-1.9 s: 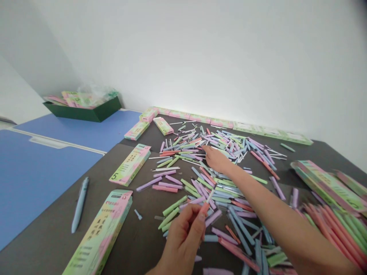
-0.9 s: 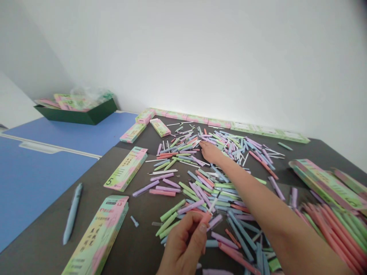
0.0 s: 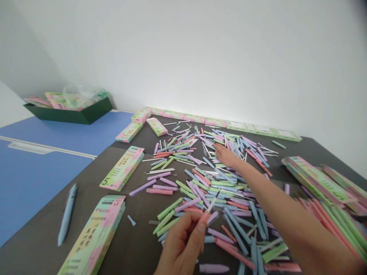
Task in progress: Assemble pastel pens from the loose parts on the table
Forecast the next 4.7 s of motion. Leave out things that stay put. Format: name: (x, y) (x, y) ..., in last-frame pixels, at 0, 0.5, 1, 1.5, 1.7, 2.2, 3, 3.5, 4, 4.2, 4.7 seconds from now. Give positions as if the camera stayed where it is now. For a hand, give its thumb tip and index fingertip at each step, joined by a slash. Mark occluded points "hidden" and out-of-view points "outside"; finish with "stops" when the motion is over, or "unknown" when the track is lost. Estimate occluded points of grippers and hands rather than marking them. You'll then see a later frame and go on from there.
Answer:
pink pen barrel with white refill: (205, 218) (205, 216) (205, 217) (203, 215) (204, 215) (219, 237) (227, 251) (227, 252) (226, 252) (227, 254) (229, 253)
left hand: (207, 222)/(211, 230) (207, 222)/(210, 228) (208, 223)/(211, 230) (205, 218)/(208, 225) (205, 221)/(208, 227) (222, 248)/(221, 250) (230, 263)/(229, 259) (229, 264)/(229, 258) (228, 262)/(228, 257) (228, 263)/(229, 260) (234, 266)/(233, 261)
right hand: (216, 151)/(212, 146) (214, 153)/(210, 150) (211, 140)/(209, 139) (205, 141)/(206, 138) (211, 142)/(210, 143) (280, 225)/(279, 214) (296, 263)/(299, 263) (292, 263)/(292, 261) (288, 266)/(284, 260) (277, 266)/(270, 257) (266, 260)/(259, 253)

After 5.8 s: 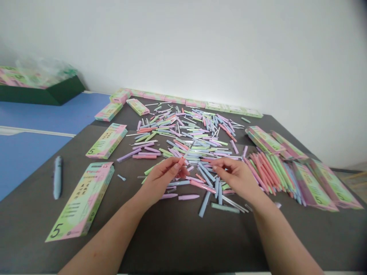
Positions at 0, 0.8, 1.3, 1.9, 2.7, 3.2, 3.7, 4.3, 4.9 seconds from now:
pink pen barrel with white refill: (182, 163) (196, 179) (199, 184) (196, 180) (196, 181) (194, 179) stops
pink pen upper barrel: (208, 160) (208, 160) (207, 161) (232, 156) (226, 163) (215, 171) (215, 173) (213, 174) (210, 177)
left hand: (183, 164)/(187, 169) (198, 181)/(200, 187) (201, 187)/(204, 194) (197, 183)/(200, 188) (197, 184)/(199, 188) (196, 182)/(198, 184) (194, 182)/(198, 182) (193, 183)/(197, 181) (192, 184)/(198, 179)
right hand: (213, 168)/(209, 166) (218, 162)/(211, 162) (205, 161)/(208, 165) (233, 155)/(232, 155) (228, 165)/(228, 159) (215, 176)/(216, 168) (216, 177)/(217, 170) (213, 178)/(215, 175) (212, 173)/(212, 186)

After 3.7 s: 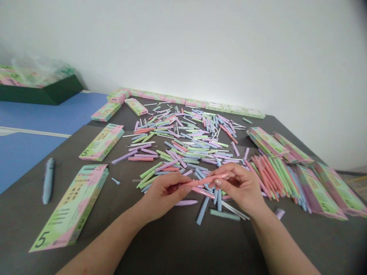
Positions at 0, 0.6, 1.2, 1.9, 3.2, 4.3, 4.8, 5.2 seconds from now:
pink pen barrel with white refill: (190, 184) (190, 185) (190, 185) (190, 185) (190, 183) (199, 165) (191, 166) (191, 166)
pink pen upper barrel: (214, 179) (212, 180) (208, 183) (209, 183) (206, 182) (229, 172) (220, 169) (219, 170)
left hand: (191, 188)/(195, 187) (190, 189)/(195, 186) (190, 190)/(196, 184) (189, 190)/(195, 184) (186, 186)/(192, 181) (189, 162)/(190, 162) (180, 163)/(181, 162) (179, 164)/(181, 163)
right hand: (215, 182)/(216, 176) (211, 184)/(214, 180) (211, 178)/(211, 192) (212, 181)/(212, 191) (208, 180)/(211, 193) (224, 166)/(220, 169) (217, 172)/(214, 166) (217, 171)/(214, 169)

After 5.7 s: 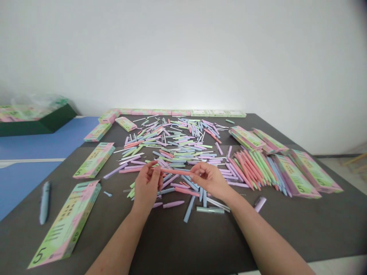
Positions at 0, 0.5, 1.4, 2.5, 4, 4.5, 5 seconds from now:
left hand: (161, 166)/(160, 163) (160, 166)/(161, 162) (171, 171)/(169, 166) (174, 180)/(177, 173) (173, 187)/(179, 190) (159, 177)/(164, 177) (136, 174)/(143, 169)
right hand: (189, 177)/(191, 176) (187, 179)/(188, 178) (189, 180)/(185, 180) unknown

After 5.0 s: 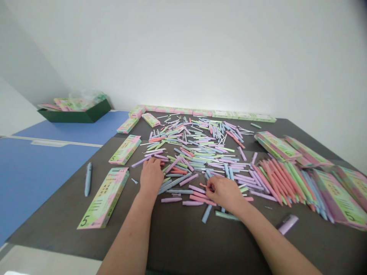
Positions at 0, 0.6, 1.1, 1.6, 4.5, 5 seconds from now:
pink pen barrel tube: (162, 163) (166, 158) (192, 170) (191, 177) hidden (181, 169)
small pink pen plunger: (203, 186) (205, 181) (205, 179) (209, 180) hidden (192, 176)
left hand: (158, 166)/(164, 163) (165, 159)/(166, 156) (194, 174)/(196, 176) (193, 168)/(197, 169) unknown
right hand: (210, 187)/(210, 190) (211, 186)/(211, 188) (208, 185)/(209, 190) (210, 185)/(209, 188) (202, 176)/(202, 179) (201, 175)/(200, 178)

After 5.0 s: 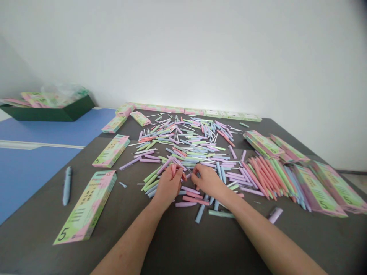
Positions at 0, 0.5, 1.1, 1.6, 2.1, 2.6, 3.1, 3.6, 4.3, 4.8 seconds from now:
pink pen barrel tube: (174, 171) (175, 172) (175, 173) (177, 176) (178, 178) (181, 181) (183, 181) (182, 182) (186, 178) (190, 191)
small pink pen plunger: (185, 176) (190, 174) (192, 175) (194, 178) (194, 176) (196, 176) (197, 176) (197, 176) (205, 171) (209, 167)
small translucent pen click part: hidden (197, 176) (198, 177) (197, 178) (195, 179) (198, 179) (198, 180) (199, 180) (203, 176) (206, 173)
left hand: (186, 168)/(184, 173) (188, 170)/(187, 171) (190, 171)/(188, 173) (194, 177)/(192, 177) (193, 176)/(195, 174) (194, 179)/(198, 172) (195, 181)/(198, 172) (196, 181)/(198, 173) (191, 174)/(198, 174) (197, 178)/(199, 191)
right hand: (194, 175)/(193, 178) (199, 179)/(199, 177) (201, 178)/(197, 177) (198, 182)/(196, 179) (196, 183)/(192, 179) (198, 181)/(194, 179) (198, 181)/(192, 176) (199, 181)/(194, 174) (206, 173)/(202, 168) (209, 169)/(208, 165)

